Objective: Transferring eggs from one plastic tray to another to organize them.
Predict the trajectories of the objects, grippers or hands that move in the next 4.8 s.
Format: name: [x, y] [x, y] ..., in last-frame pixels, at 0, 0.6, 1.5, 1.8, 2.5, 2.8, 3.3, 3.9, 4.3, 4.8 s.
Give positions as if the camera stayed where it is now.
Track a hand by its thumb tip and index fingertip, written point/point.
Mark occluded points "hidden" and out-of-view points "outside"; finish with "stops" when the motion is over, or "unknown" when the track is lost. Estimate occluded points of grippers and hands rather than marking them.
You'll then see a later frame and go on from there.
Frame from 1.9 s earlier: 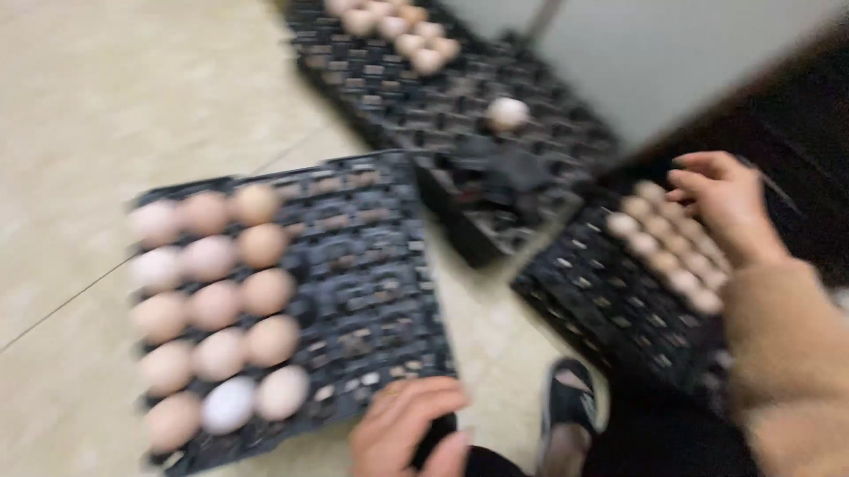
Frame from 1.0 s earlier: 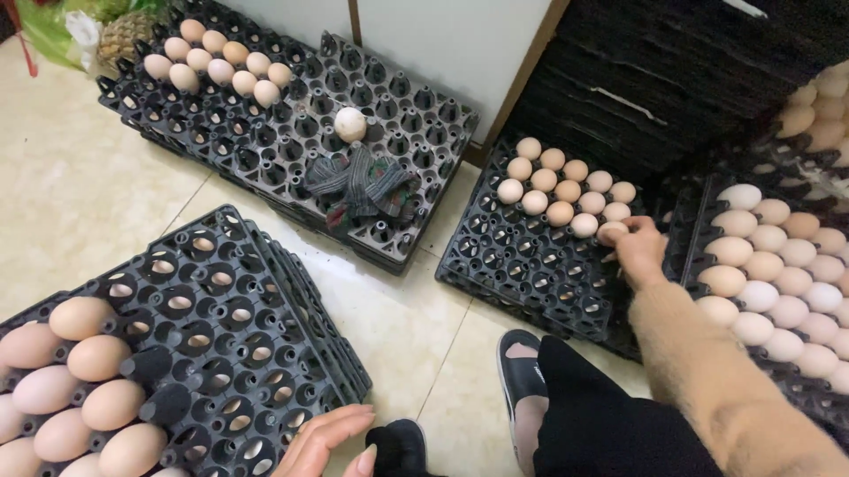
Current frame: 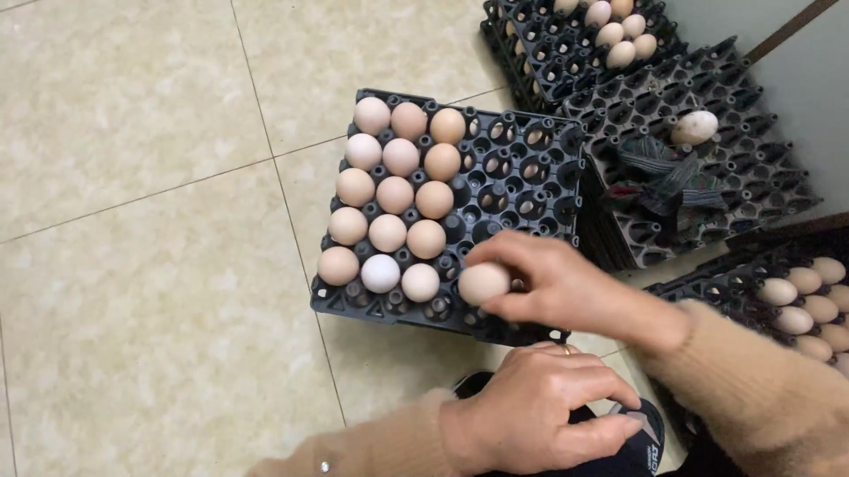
pale pinkish egg: [833, 372] [833, 372] [848, 363] outside [630, 329] [539, 286] [501, 227] [495, 242] stops
left hand: [624, 427]/[627, 410] [632, 402]/[645, 382] [656, 370]/[654, 358] [727, 387]/[751, 347] [632, 352]/[646, 292] [537, 303]/[541, 241] [503, 241]/[507, 207] [708, 409]/[734, 380] [521, 333]/[521, 282] [530, 298]/[511, 241]
right hand: [500, 305]/[476, 266] [814, 239]/[813, 218] outside outside [804, 375]/[787, 300] [757, 392]/[737, 338] [761, 397]/[740, 349] [846, 352]/outside [807, 359]/[803, 330] [794, 360]/[787, 333]

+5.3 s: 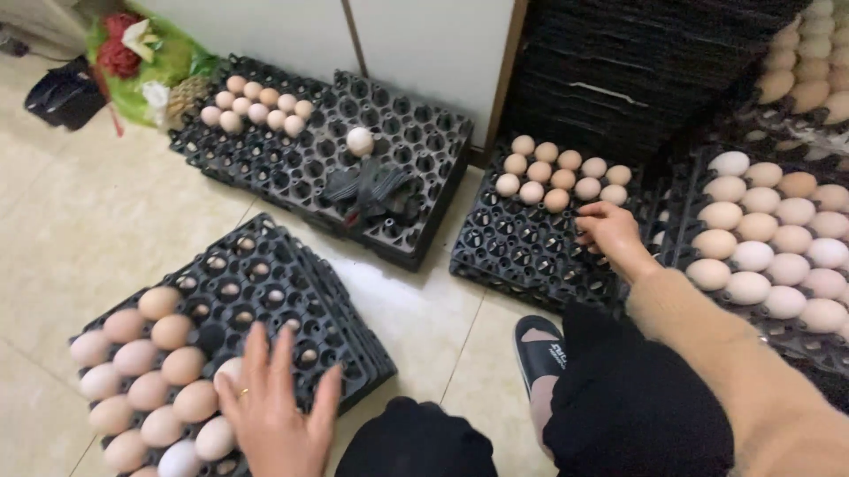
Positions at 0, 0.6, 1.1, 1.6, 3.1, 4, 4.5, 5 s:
brown egg: [556, 200] [561, 206] [483, 254] [368, 291] [211, 349] [207, 354] [205, 358] [204, 362]
pale pinkish egg: [532, 192] [532, 192] [532, 192] [532, 192] [549, 206] [456, 231] [413, 273] [388, 317]
left hand: [339, 376]/[287, 335] [435, 352]/[424, 315] [472, 286]/[458, 240] [378, 313]/[360, 279] [213, 356]/[205, 348] [204, 364]/[200, 355] [252, 344]/[227, 310] [392, 338]/[375, 296]
right hand: [580, 222]/[577, 215] [557, 206]/[569, 197] [492, 264]/[477, 215] [484, 249]/[478, 219] [542, 212]/[555, 198] [463, 249]/[463, 218] [428, 294]/[413, 260] [403, 321]/[388, 300]

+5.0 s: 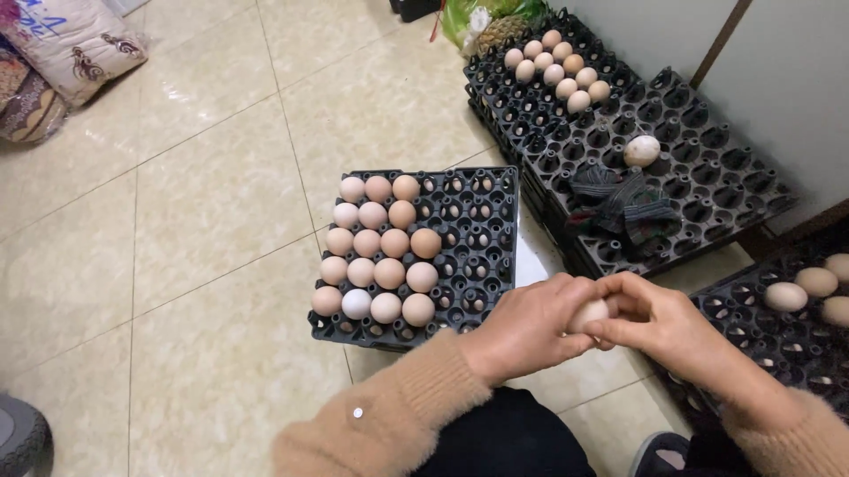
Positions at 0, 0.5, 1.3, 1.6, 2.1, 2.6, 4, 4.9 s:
brown egg: [426, 242] [426, 242] [431, 239] [415, 220] [433, 241] [435, 238] [438, 241] [365, 225]
pale pinkish egg: [589, 315] [435, 210] [432, 219] stops
left hand: [592, 338]/[599, 290] [437, 215]/[432, 198] [426, 249]/[416, 237] [408, 231]/[407, 221] [424, 251]/[418, 237] [428, 247]/[427, 231] [429, 255]/[435, 231] [378, 244]/[372, 218]
right hand: [599, 329]/[591, 300] [617, 316]/[600, 291] [625, 322]/[609, 299] [626, 326]/[610, 304] [625, 328]/[609, 305] [627, 327]/[610, 306] [631, 342]/[617, 321] [661, 362]/[649, 343]

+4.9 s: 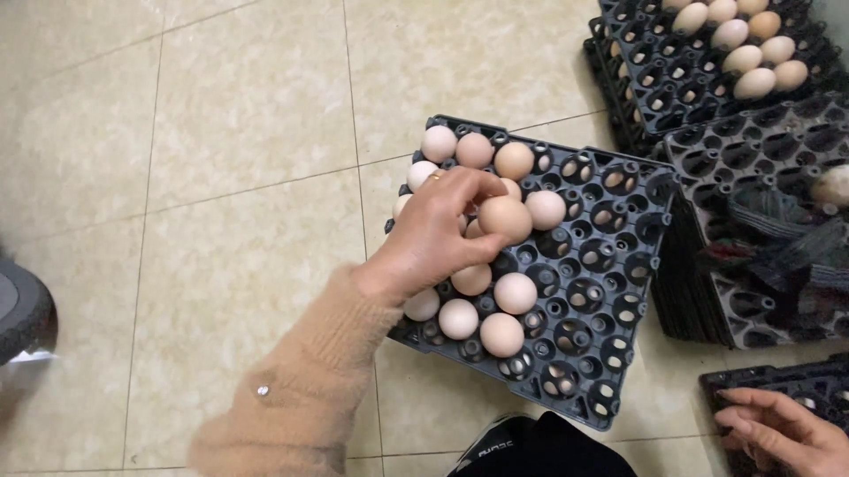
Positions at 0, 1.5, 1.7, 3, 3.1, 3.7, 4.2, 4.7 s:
brown egg: [504, 220] [525, 250] [524, 248] [550, 237] stops
cream egg: hidden hidden hidden hidden outside outside [771, 155] [760, 146]
left hand: [499, 240]/[501, 202] [526, 255]/[523, 243] [526, 252]/[523, 244] [832, 454]/outside outside [780, 404]/[796, 351] [615, 152]/[604, 117] [604, 152]/[607, 109]

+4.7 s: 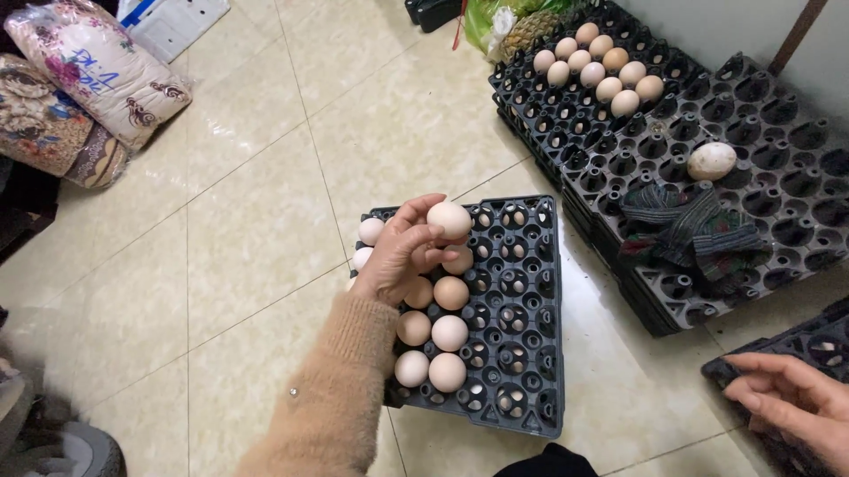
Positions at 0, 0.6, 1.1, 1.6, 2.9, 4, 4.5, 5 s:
cream egg: [448, 221] [443, 224] [438, 228] [430, 233] [616, 318] [756, 312] [803, 342] outside
left hand: [439, 230]/[442, 197] [436, 239]/[437, 198] [419, 235]/[439, 197] [406, 211]/[438, 210] [570, 292]/[607, 278] outside/[520, 456] outside/[509, 451] [436, 437]/[486, 455]
right hand: [757, 401]/[738, 362] [751, 404]/[734, 367] [746, 409]/[728, 375] [739, 408]/[720, 376] [649, 329]/[617, 275] [836, 304]/[774, 278] [847, 317]/[814, 302] outside

